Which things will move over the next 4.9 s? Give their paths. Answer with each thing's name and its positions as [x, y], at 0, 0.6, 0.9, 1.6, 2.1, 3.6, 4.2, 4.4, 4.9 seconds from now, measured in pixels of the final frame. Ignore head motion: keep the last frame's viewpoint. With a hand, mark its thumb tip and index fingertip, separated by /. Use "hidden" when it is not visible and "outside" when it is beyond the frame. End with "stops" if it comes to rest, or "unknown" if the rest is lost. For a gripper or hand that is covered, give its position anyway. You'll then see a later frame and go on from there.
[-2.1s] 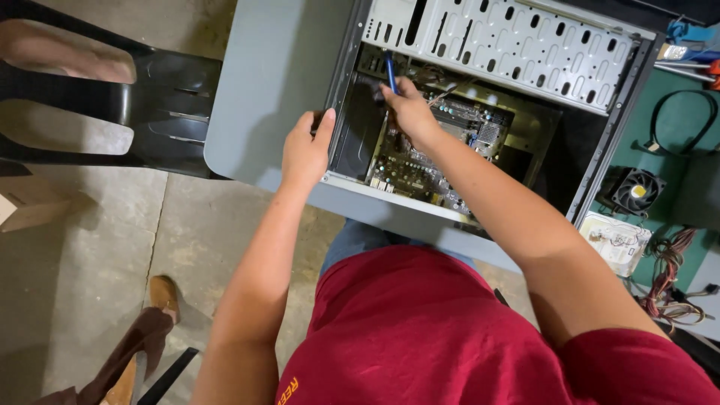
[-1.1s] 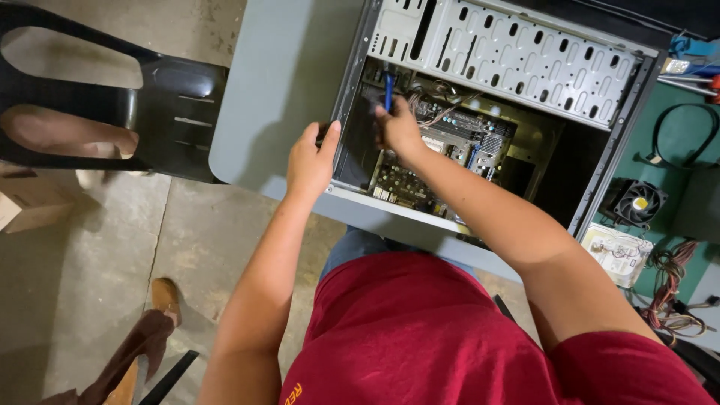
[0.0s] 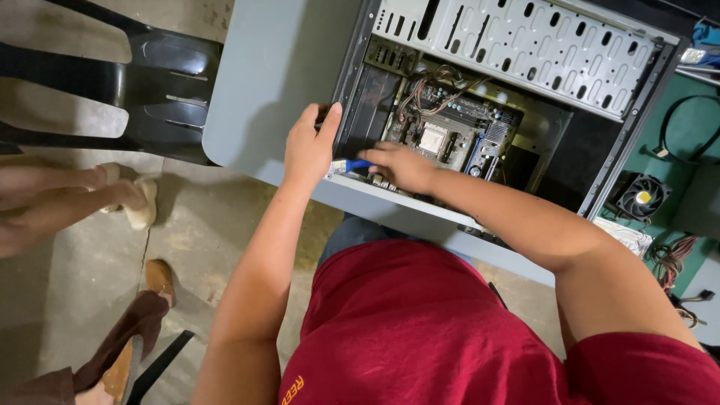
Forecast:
blue paintbrush with yellow tip: [358, 165] [359, 151] [359, 152] [379, 160] [387, 153] [397, 75] [395, 62] [384, 71] [382, 156]
left hand: [344, 100]/[322, 105] [343, 100]/[321, 105] [341, 102]/[327, 106] [344, 102]/[322, 107] [342, 104]/[323, 109] [339, 102]/[320, 107] [333, 106]/[335, 117] stops
right hand: [369, 170]/[357, 156] [397, 146]/[389, 145] [388, 146]/[376, 146] [397, 153]/[398, 161] [418, 131]/[413, 140] [395, 97]/[399, 83] [386, 71]/[392, 61] [374, 87]/[377, 75] [413, 165]/[392, 158]

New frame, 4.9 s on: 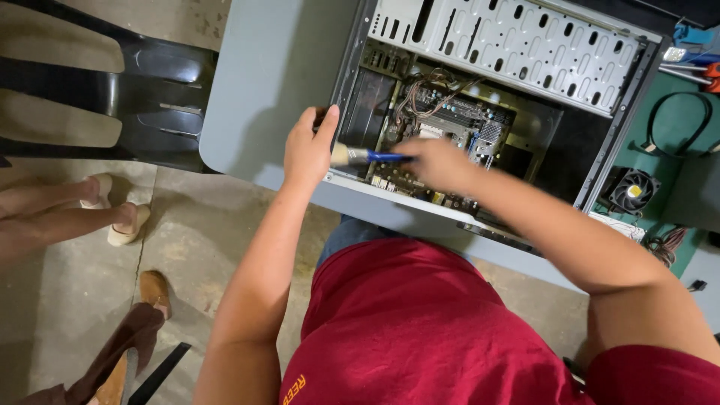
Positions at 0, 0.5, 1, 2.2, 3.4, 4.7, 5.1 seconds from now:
blue paintbrush with yellow tip: [379, 156] [430, 20] hidden [400, 112] [372, 140] [359, 156] [349, 159]
left hand: [332, 108]/[335, 118] [331, 109]/[333, 118] [329, 101]/[315, 109] [324, 105]/[327, 114] stops
right hand: [410, 164]/[390, 158] [444, 36]/[455, 48] unknown

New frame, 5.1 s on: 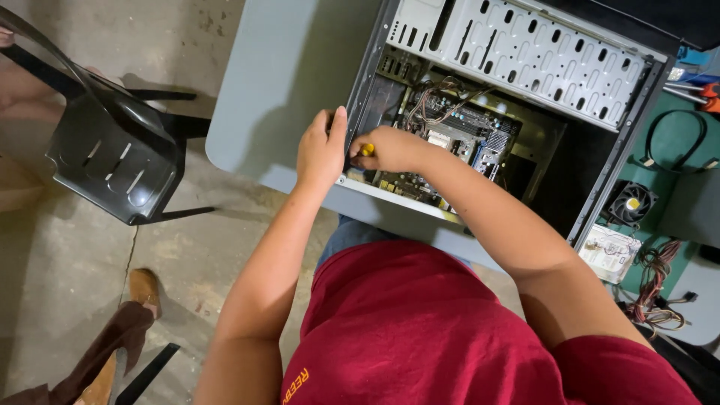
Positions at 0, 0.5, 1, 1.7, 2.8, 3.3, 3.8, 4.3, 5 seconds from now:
blue paintbrush with yellow tip: [361, 161] [371, 156] [364, 156] [375, 158] [371, 155] [367, 160] [368, 142] [366, 140] [384, 128]
right hand: [357, 163]/[354, 156] [361, 154]/[360, 150] [357, 159]/[352, 152] [364, 161]/[364, 153] [359, 155]/[356, 150] [360, 162]/[356, 156] [352, 153]/[352, 142] [368, 144]/[362, 134] [376, 131]/[380, 129]

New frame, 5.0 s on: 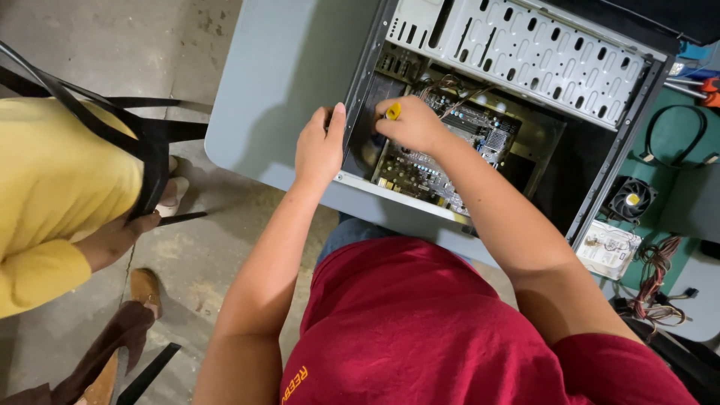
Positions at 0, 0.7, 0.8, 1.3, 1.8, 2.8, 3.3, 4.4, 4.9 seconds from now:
blue paintbrush with yellow tip: [384, 127] [364, 144] [374, 148] [363, 136] [359, 148] [368, 142] [384, 154] [385, 115] [392, 104]
right hand: [376, 130]/[380, 129] [360, 139]/[359, 137] [362, 141]/[362, 140] [357, 144]/[354, 137] [358, 145]/[354, 141] [372, 135]/[368, 129] [375, 151]/[373, 149] [388, 128]/[387, 124] [391, 116]/[385, 110]

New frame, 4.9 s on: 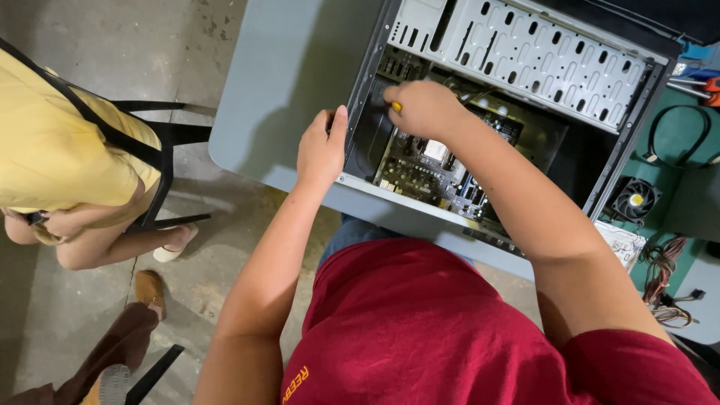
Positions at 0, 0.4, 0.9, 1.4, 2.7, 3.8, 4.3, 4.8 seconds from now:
blue paintbrush with yellow tip: [394, 107] [392, 108] [387, 106] [375, 136] [368, 142] [394, 112] [398, 103] [386, 116]
right hand: [393, 119]/[387, 113] [393, 121]/[387, 116] [390, 120]/[384, 116] [375, 138]/[369, 132] [373, 139]/[364, 133] [398, 121]/[391, 114] [397, 109]/[391, 102] [389, 125]/[386, 118]

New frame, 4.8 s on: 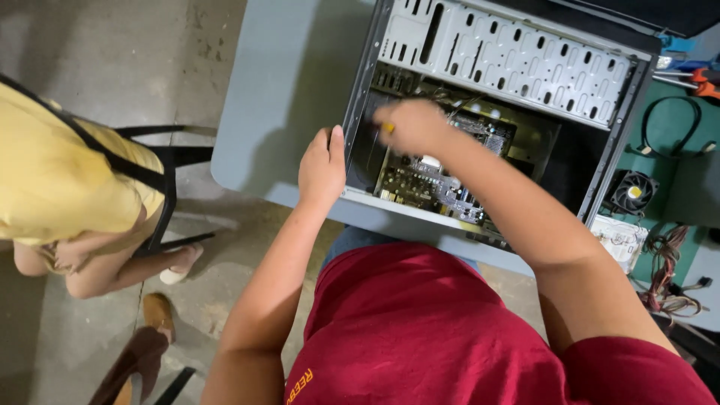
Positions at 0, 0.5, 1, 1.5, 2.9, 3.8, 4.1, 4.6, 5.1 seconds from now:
blue paintbrush with yellow tip: [382, 128] [379, 141] [391, 125] [384, 144] [400, 111] [412, 103] [403, 112] [396, 129] [380, 168]
left hand: [339, 127]/[337, 133] [346, 105]/[332, 91] [404, 47]/outside [400, 48]/[391, 4] stops
right hand: [386, 137]/[383, 130] [382, 149]/[382, 145] [396, 132]/[399, 130] [378, 154]/[376, 153] [395, 114]/[400, 112] [405, 104]/[404, 102] [394, 114]/[399, 114] [387, 135]/[396, 133] [377, 168]/[384, 166]

